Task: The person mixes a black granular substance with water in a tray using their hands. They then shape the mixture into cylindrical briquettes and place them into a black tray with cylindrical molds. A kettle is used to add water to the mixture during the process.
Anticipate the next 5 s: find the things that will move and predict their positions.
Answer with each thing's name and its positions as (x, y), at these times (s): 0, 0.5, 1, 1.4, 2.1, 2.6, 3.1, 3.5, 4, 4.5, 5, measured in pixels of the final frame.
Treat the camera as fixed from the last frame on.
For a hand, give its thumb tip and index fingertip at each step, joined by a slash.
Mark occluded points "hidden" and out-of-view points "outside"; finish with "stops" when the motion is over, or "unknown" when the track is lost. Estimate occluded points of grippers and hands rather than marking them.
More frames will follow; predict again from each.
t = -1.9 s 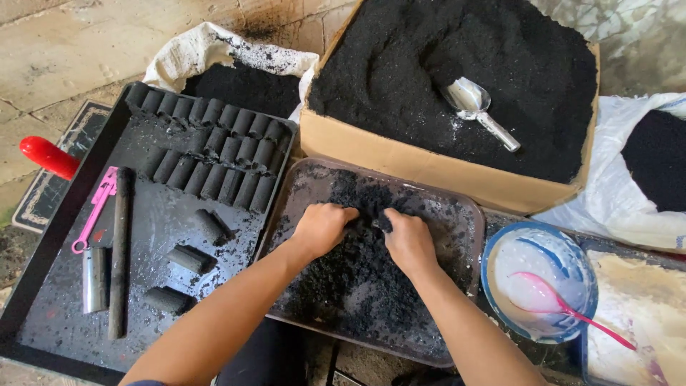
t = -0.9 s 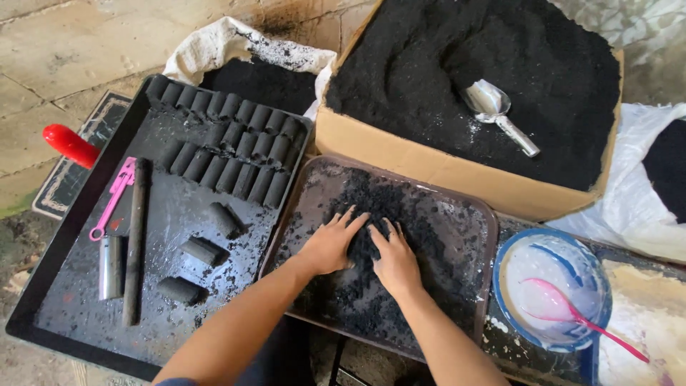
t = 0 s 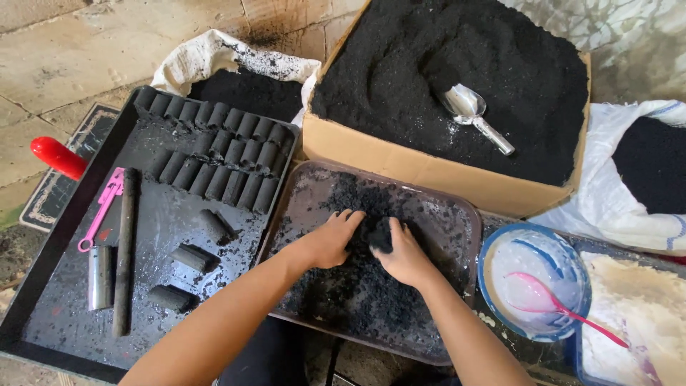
left hand: (344, 250)/(363, 215) (342, 238)/(352, 219) (342, 239)/(356, 225) (339, 282)/(328, 221) (358, 278)/(360, 220) (327, 296)/(337, 222) (345, 295)/(361, 238) (344, 295)/(356, 236) (350, 271)/(355, 241) (350, 258)/(343, 219) (333, 239)/(340, 227)
right hand: (372, 254)/(391, 221) (384, 244)/(390, 229) (387, 240)/(387, 222) (378, 275)/(392, 243) (357, 251)/(377, 227) (378, 260)/(418, 234) (365, 291)/(372, 243) (371, 294)/(369, 247) (376, 261)/(379, 235) (389, 244)/(393, 239) (378, 229)/(404, 238)

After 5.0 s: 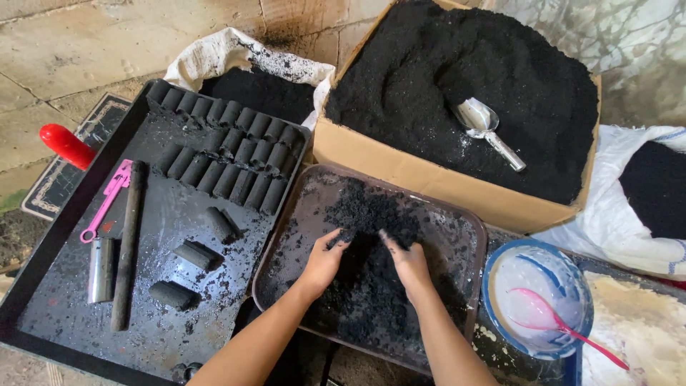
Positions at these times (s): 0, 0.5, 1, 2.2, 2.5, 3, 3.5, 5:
left hand: (341, 245)/(348, 233) (355, 233)/(352, 252) (338, 229)/(342, 224) (334, 226)/(343, 225) (337, 221)/(339, 224) (340, 227)/(348, 227) (332, 223)/(347, 225) (326, 211)/(337, 220)
right hand: (386, 237)/(410, 247) (391, 230)/(386, 242) (395, 225)/(388, 232) (392, 238)/(395, 247) (391, 231)/(390, 251) (402, 232)/(392, 238) (406, 234)/(400, 243) (414, 231)/(403, 231)

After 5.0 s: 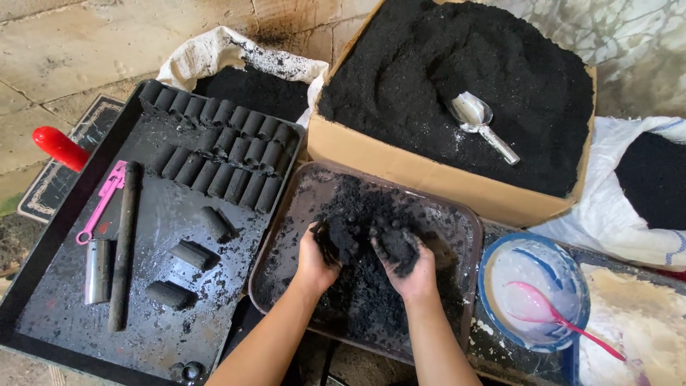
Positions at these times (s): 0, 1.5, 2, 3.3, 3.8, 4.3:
left hand: (320, 207)/(331, 216) (334, 226)/(344, 226) (336, 220)/(330, 218) (342, 217)/(337, 216) (350, 233)/(345, 219) (343, 231)/(344, 215)
right hand: (409, 226)/(398, 226) (400, 222)/(403, 247) (411, 217)/(384, 213) (404, 219)/(408, 245) (410, 229)/(395, 227) (404, 222)/(401, 249)

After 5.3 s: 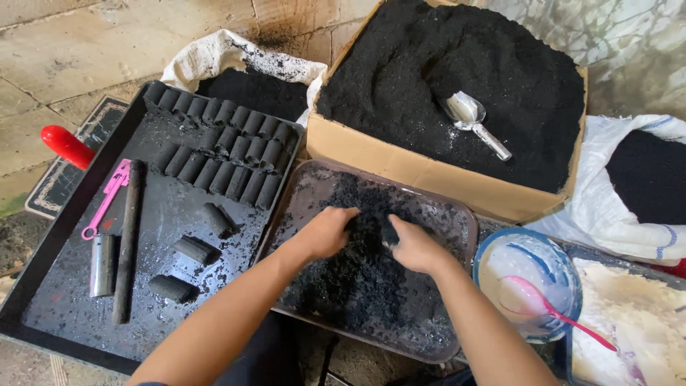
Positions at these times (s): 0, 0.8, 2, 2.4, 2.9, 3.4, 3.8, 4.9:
left hand: (346, 232)/(359, 211) (351, 226)/(361, 215) (347, 257)/(354, 196) (349, 276)/(365, 212) (345, 258)/(365, 224) (340, 228)/(358, 208) (340, 254)/(366, 222) (346, 295)/(351, 228)
right hand: (392, 252)/(389, 216) (400, 244)/(397, 223) (393, 241)/(413, 224) (361, 273)/(374, 226) (380, 260)/(370, 236) (392, 241)/(394, 212) (384, 260)/(386, 233) (367, 262)/(386, 252)

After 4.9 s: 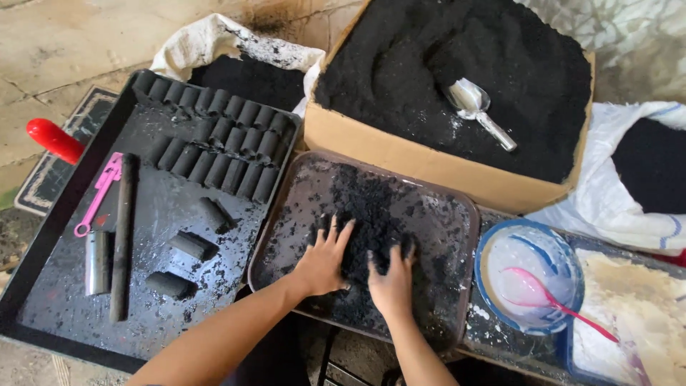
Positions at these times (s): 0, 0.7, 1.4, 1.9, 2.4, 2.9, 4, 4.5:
damp black charcoal mixture: (362, 244) (355, 245) (356, 255) (357, 255) (360, 252) (373, 256) (362, 255) (362, 251)
left hand: (346, 290)/(351, 222) (340, 222)/(363, 209) (345, 245)/(355, 212) (327, 276)/(348, 239) (338, 264)/(357, 234) (355, 244)/(363, 221) (337, 234)/(355, 214) (340, 254)/(353, 230)
right hand: (367, 256)/(387, 246) (375, 239)/(381, 218) (374, 257)/(384, 240) (364, 275)/(373, 253) (375, 267)/(372, 235) (403, 246)/(400, 222) (390, 248)/(384, 225) (384, 248)/(385, 229)

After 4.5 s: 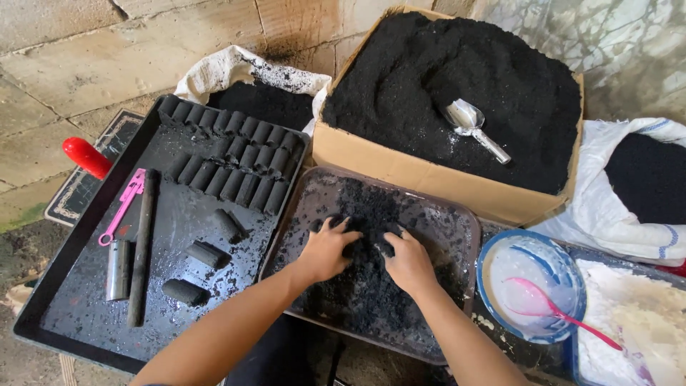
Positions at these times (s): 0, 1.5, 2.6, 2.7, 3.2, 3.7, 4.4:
left hand: (346, 261)/(358, 238) (342, 242)/(357, 220) (350, 249)/(358, 233) (349, 247)/(358, 229) (356, 286)/(336, 232) (343, 259)/(356, 247) (358, 266)/(367, 268)
right hand: (388, 254)/(388, 237) (384, 249)/(382, 219) (401, 258)/(402, 239) (397, 254)/(400, 236) (405, 284)/(397, 249) (398, 275)/(402, 250) (387, 285)/(388, 257)

